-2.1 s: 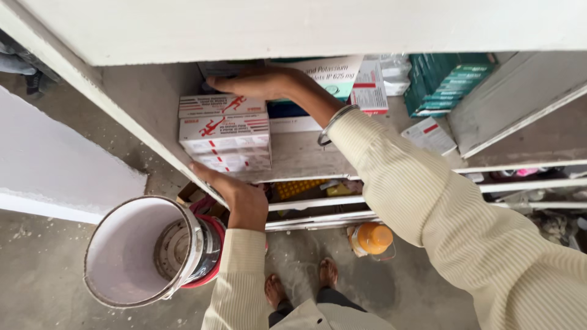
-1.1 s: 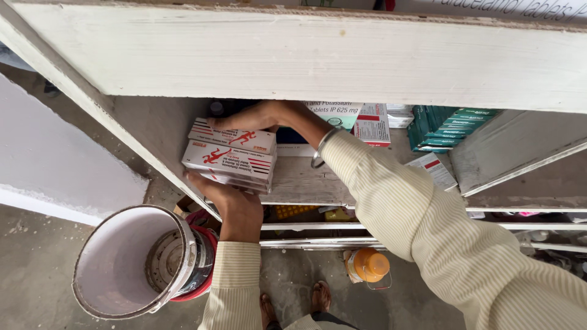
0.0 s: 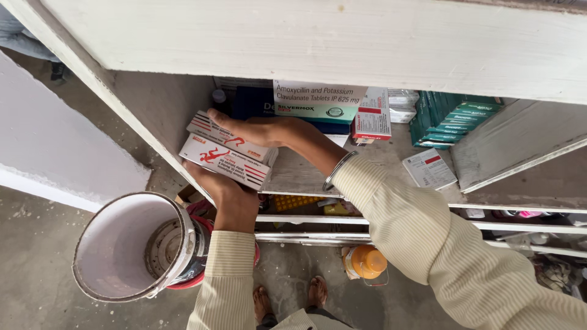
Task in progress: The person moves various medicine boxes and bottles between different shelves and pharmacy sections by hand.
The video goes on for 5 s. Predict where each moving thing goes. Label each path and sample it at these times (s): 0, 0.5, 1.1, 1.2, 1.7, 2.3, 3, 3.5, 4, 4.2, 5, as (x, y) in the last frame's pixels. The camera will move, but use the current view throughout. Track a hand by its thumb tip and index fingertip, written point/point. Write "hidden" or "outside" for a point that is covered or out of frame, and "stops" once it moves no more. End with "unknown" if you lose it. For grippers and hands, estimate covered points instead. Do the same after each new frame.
stack of white and red gel boxes: (228, 152) (232, 148) (230, 147) (231, 153) (234, 151) (238, 149) (245, 151) (361, 176) outside outside hidden
left hand: (186, 163)/(214, 139) (189, 160)/(215, 134) (188, 159)/(219, 137) (188, 156)/(218, 133) (185, 156)/(215, 138) (190, 153)/(217, 142) (202, 149)/(229, 139) (334, 160)/(369, 139) outside outside unknown
right hand: (215, 119)/(219, 124) (221, 109)/(224, 119) (219, 110)/(221, 130) (224, 114)/(225, 124) (234, 122)/(238, 127) (242, 123)/(241, 123) (261, 125)/(246, 134) (422, 159)/(365, 152) outside outside unknown

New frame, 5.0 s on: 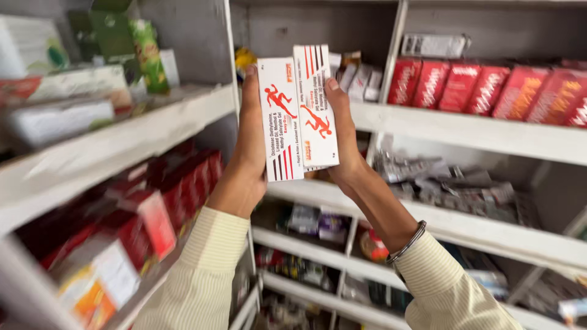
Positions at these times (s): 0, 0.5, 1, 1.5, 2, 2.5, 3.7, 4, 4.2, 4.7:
stack of white and red gel boxes: (297, 114) (278, 33) (288, 44) (297, 60) (302, 59) (302, 59) hidden hidden hidden hidden
left hand: (251, 71)/(299, 74) (273, 17)/(294, 31) (282, 25)/(297, 41) (276, 34)/(291, 40) (271, 31)/(281, 44) (257, 43)/(256, 38) outside unknown
right hand: (333, 80)/(296, 87) (306, 18)/(283, 30) (313, 29)/(290, 39) (316, 31)/(305, 49) (333, 31)/(323, 44) (334, 27)/(335, 24) outside/(322, 294) unknown

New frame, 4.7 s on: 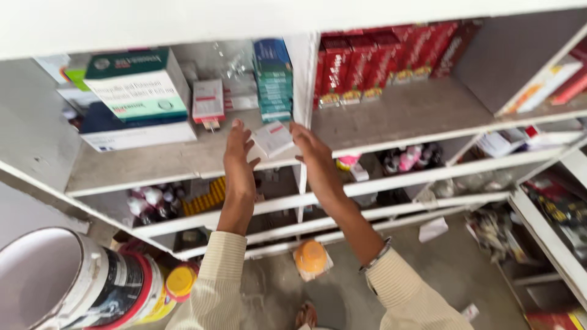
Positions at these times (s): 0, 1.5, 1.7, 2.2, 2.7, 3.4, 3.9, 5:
stack of teal and blue Diclife boxes: (273, 81) (274, 88) (275, 89) (274, 89) (270, 99) (258, 99) (257, 102) (255, 115)
left hand: (234, 121)/(239, 119) (242, 143)/(235, 121) (240, 139)/(233, 116) (274, 122)/(266, 110) (258, 148)/(258, 135) (245, 142)/(242, 131) (245, 143)/(239, 136) (221, 85)/(232, 102)
right hand: (299, 132)/(291, 122) (271, 114)/(287, 108) (270, 116)/(287, 109) (274, 118)/(282, 112) (272, 135)/(274, 137) (269, 123)/(267, 131) (278, 127)/(270, 137) (276, 95)/(261, 101)

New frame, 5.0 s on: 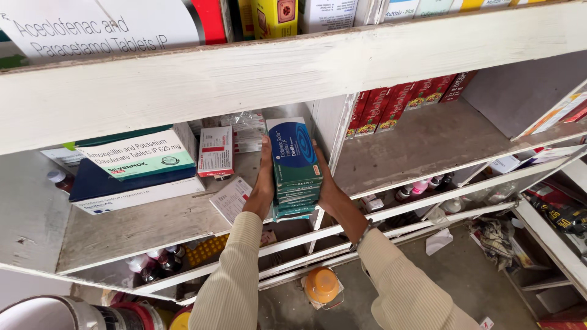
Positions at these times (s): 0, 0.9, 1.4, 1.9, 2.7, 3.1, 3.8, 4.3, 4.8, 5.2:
stack of teal and blue Diclife boxes: (294, 167) (312, 181) (373, 196) (579, 193) outside outside outside outside outside outside
left hand: (265, 143)/(265, 151) (287, 160)/(287, 162) (351, 178)/(355, 167) (580, 157)/(554, 148) outside outside outside outside outside outside
right hand: (318, 146)/(296, 148) (334, 157)/(307, 164) (413, 174)/(367, 169) outside/(573, 160) outside outside outside outside outside outside

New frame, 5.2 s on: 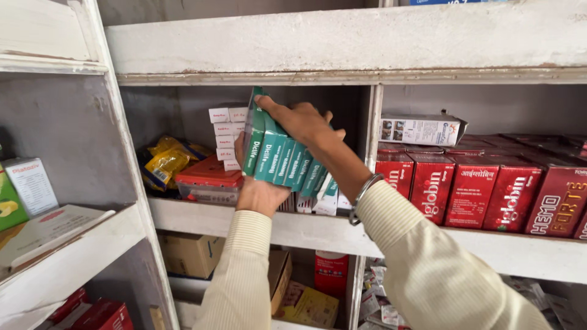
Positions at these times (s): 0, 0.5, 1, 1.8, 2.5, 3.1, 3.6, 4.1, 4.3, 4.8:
stack of teal and blue Diclife boxes: (284, 151) (309, 142) (318, 136) (318, 131) (312, 141) (314, 145) (319, 139) (320, 141) (317, 136) (315, 146)
left hand: (242, 133)/(280, 128) (271, 127)/(301, 122) (286, 126)/(306, 119) (299, 117)/(305, 118) (296, 147)/(271, 146) (291, 158)/(288, 149) (295, 141)/(289, 133) (305, 151)/(290, 122) (301, 147)/(281, 113) (293, 158)/(261, 123)
right hand: (254, 101)/(275, 129) (290, 95)/(305, 117) (311, 92)/(314, 97) (299, 119)/(310, 116) (308, 150)/(313, 130) (297, 192)/(298, 150) (310, 126)/(314, 111) (298, 117)/(316, 99) (292, 123)/(311, 90) (286, 142)/(299, 110)

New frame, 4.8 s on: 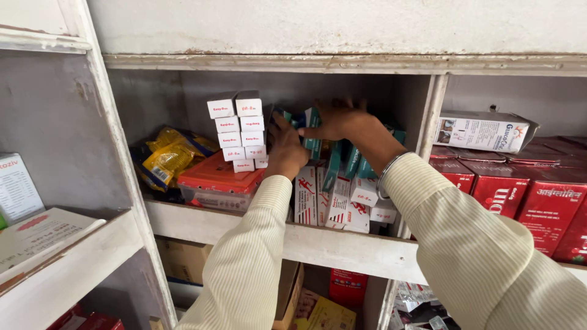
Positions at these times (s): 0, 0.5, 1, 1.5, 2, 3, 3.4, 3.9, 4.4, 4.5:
stack of teal and blue Diclife boxes: (338, 145) (339, 149) (341, 168) (341, 168) hidden hidden hidden hidden hidden hidden
left hand: (308, 156)/(272, 113) (304, 138)/(279, 105) (302, 144)/(293, 133) outside/(174, 267) unknown
right hand: (301, 137)/(316, 99) (311, 160)/(313, 118) (341, 121)/(331, 113) (483, 286)/(392, 204) unknown

